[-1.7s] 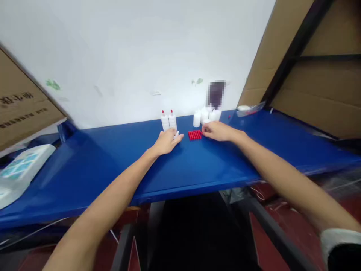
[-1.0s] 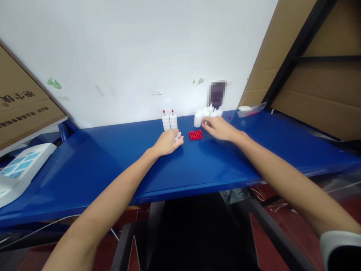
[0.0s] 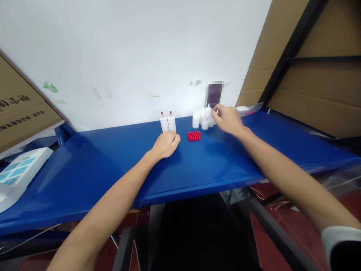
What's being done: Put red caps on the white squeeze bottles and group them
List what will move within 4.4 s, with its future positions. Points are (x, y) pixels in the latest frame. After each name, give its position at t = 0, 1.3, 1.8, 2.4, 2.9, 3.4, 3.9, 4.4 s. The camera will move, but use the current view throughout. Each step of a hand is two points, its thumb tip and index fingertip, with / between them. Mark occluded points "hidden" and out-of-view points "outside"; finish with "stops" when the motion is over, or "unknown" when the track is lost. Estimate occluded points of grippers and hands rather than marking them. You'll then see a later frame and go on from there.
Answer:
small red cap: hidden (186, 137) (188, 135) hidden hidden (202, 135) stops
left hand: (178, 136)/(174, 145) (188, 143)/(185, 138) (187, 139)/(186, 141) (179, 141)/(182, 139) stops
right hand: (214, 112)/(213, 115) (185, 137)/(193, 142) (187, 135)/(193, 139) (206, 133)/(211, 136) (204, 135)/(207, 138) (203, 136)/(207, 138) stops

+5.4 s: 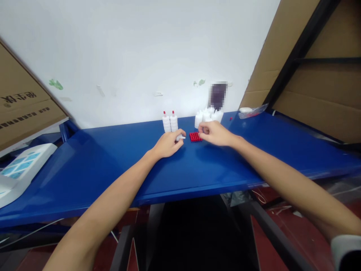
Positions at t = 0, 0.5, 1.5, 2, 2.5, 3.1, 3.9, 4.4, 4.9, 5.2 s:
ribbed stack of white nozzle lids with red tip: (166, 123) (166, 123) (166, 123) (166, 123) (160, 127) (169, 134) (183, 141) (181, 139) stops
white nozzle lid: (180, 138) (182, 136) (211, 110) (211, 110) hidden hidden hidden hidden hidden hidden
small red cap: (164, 112) (164, 112) (164, 112) (164, 113) (159, 116) (172, 124) (190, 136) hidden hidden hidden
left hand: (182, 140)/(186, 138) (185, 139)/(189, 132) (169, 125)/(166, 114) (168, 125)/(168, 117) (164, 123)/(162, 121) (176, 130)/(173, 131) (189, 143)/(189, 140) (186, 141)/(189, 135) stops
right hand: (200, 135)/(202, 136) (192, 141)/(187, 140) (215, 116)/(211, 113) (213, 117)/(209, 114) (207, 122)/(211, 127) (203, 125)/(208, 131) (191, 137)/(196, 138) (194, 127)/(203, 135) (210, 137)/(210, 138) (207, 138)/(211, 140)

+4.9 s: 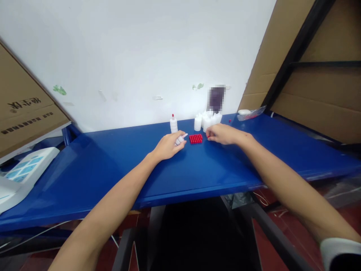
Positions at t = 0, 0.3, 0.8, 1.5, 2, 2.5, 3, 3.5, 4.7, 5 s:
white nozzle lid: hidden hidden hidden hidden hidden hidden (184, 135) (202, 124) (203, 130) (203, 130)
left hand: (185, 143)/(186, 138) (186, 143)/(186, 139) (186, 144)/(187, 139) (186, 144)/(186, 139) (187, 144)/(187, 139) (187, 144)/(188, 139) (185, 141)/(184, 124) (184, 141)/(185, 126) (187, 148)/(186, 144) (186, 147)/(187, 146)
right hand: (210, 139)/(209, 140) (207, 140)/(211, 142) (208, 143)/(207, 143) (205, 141)/(205, 142) (205, 141)/(205, 142) (196, 136)/(193, 135) (195, 138)/(183, 133) (209, 127)/(202, 126) (185, 144)/(190, 146) (186, 145)/(191, 149)

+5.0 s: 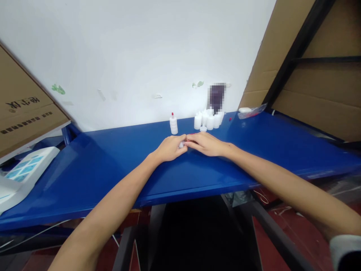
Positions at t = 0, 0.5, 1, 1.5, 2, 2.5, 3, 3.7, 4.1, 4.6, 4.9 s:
ribbed stack of white nozzle lids with red tip: (182, 145) (184, 142) (173, 130) (177, 138) (178, 140) (178, 141) (178, 140) (180, 142) (181, 142) (179, 139) (179, 138)
white nozzle lid: hidden hidden hidden hidden hidden hidden hidden hidden hidden (191, 132) (203, 141)
left hand: (186, 146)/(187, 145) (187, 143)/(198, 130) (178, 129)/(179, 128) (183, 137)/(182, 141) (183, 139)/(182, 142) (183, 140)/(183, 143) (183, 140)/(183, 143) (185, 141)/(184, 144) (186, 143)/(186, 144) (187, 137)/(188, 129) (184, 138)/(185, 141)
right hand: (186, 144)/(191, 148) (190, 138)/(199, 147) (203, 117)/(210, 123) (207, 139)/(212, 141) (207, 143)/(210, 144) (208, 142)/(208, 143) (206, 142)/(209, 143) (204, 132)/(210, 134) (189, 142)/(190, 144) (198, 128)/(201, 134) (207, 121)/(209, 127)

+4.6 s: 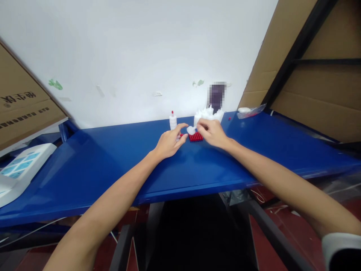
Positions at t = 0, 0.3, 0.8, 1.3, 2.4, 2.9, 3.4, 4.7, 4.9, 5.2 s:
white nozzle lid: (191, 130) (202, 139) (217, 147) (214, 132) (211, 118) (204, 119) (203, 122) hidden hidden hidden
left hand: (186, 136)/(188, 128) (183, 136)/(184, 139) (185, 140)/(186, 141) (185, 140)/(186, 143) (185, 142)/(186, 144) (185, 141)/(186, 144) (185, 141)/(187, 144) (186, 142)/(189, 141) stops
right hand: (198, 127)/(201, 133) (207, 120)/(208, 126) (204, 143)/(213, 141) (206, 130)/(207, 131) (207, 118)/(205, 115) (205, 118)/(202, 118) (206, 121)/(201, 119) (195, 141)/(190, 129) (194, 141)/(190, 131) (194, 141)/(191, 134)

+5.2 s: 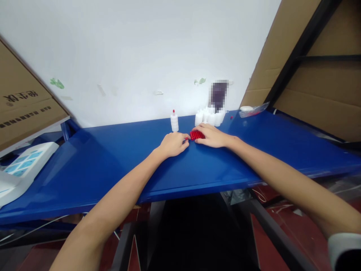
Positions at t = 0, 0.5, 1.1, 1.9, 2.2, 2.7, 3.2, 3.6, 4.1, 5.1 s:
left hand: (187, 141)/(190, 140) (187, 141)/(188, 140) (190, 141)/(185, 139) (187, 139)/(187, 138) (192, 140)/(188, 133) (197, 142)/(188, 132) (200, 141)/(191, 132) (200, 142)/(190, 132) (193, 141)/(187, 134) (193, 141)/(190, 133)

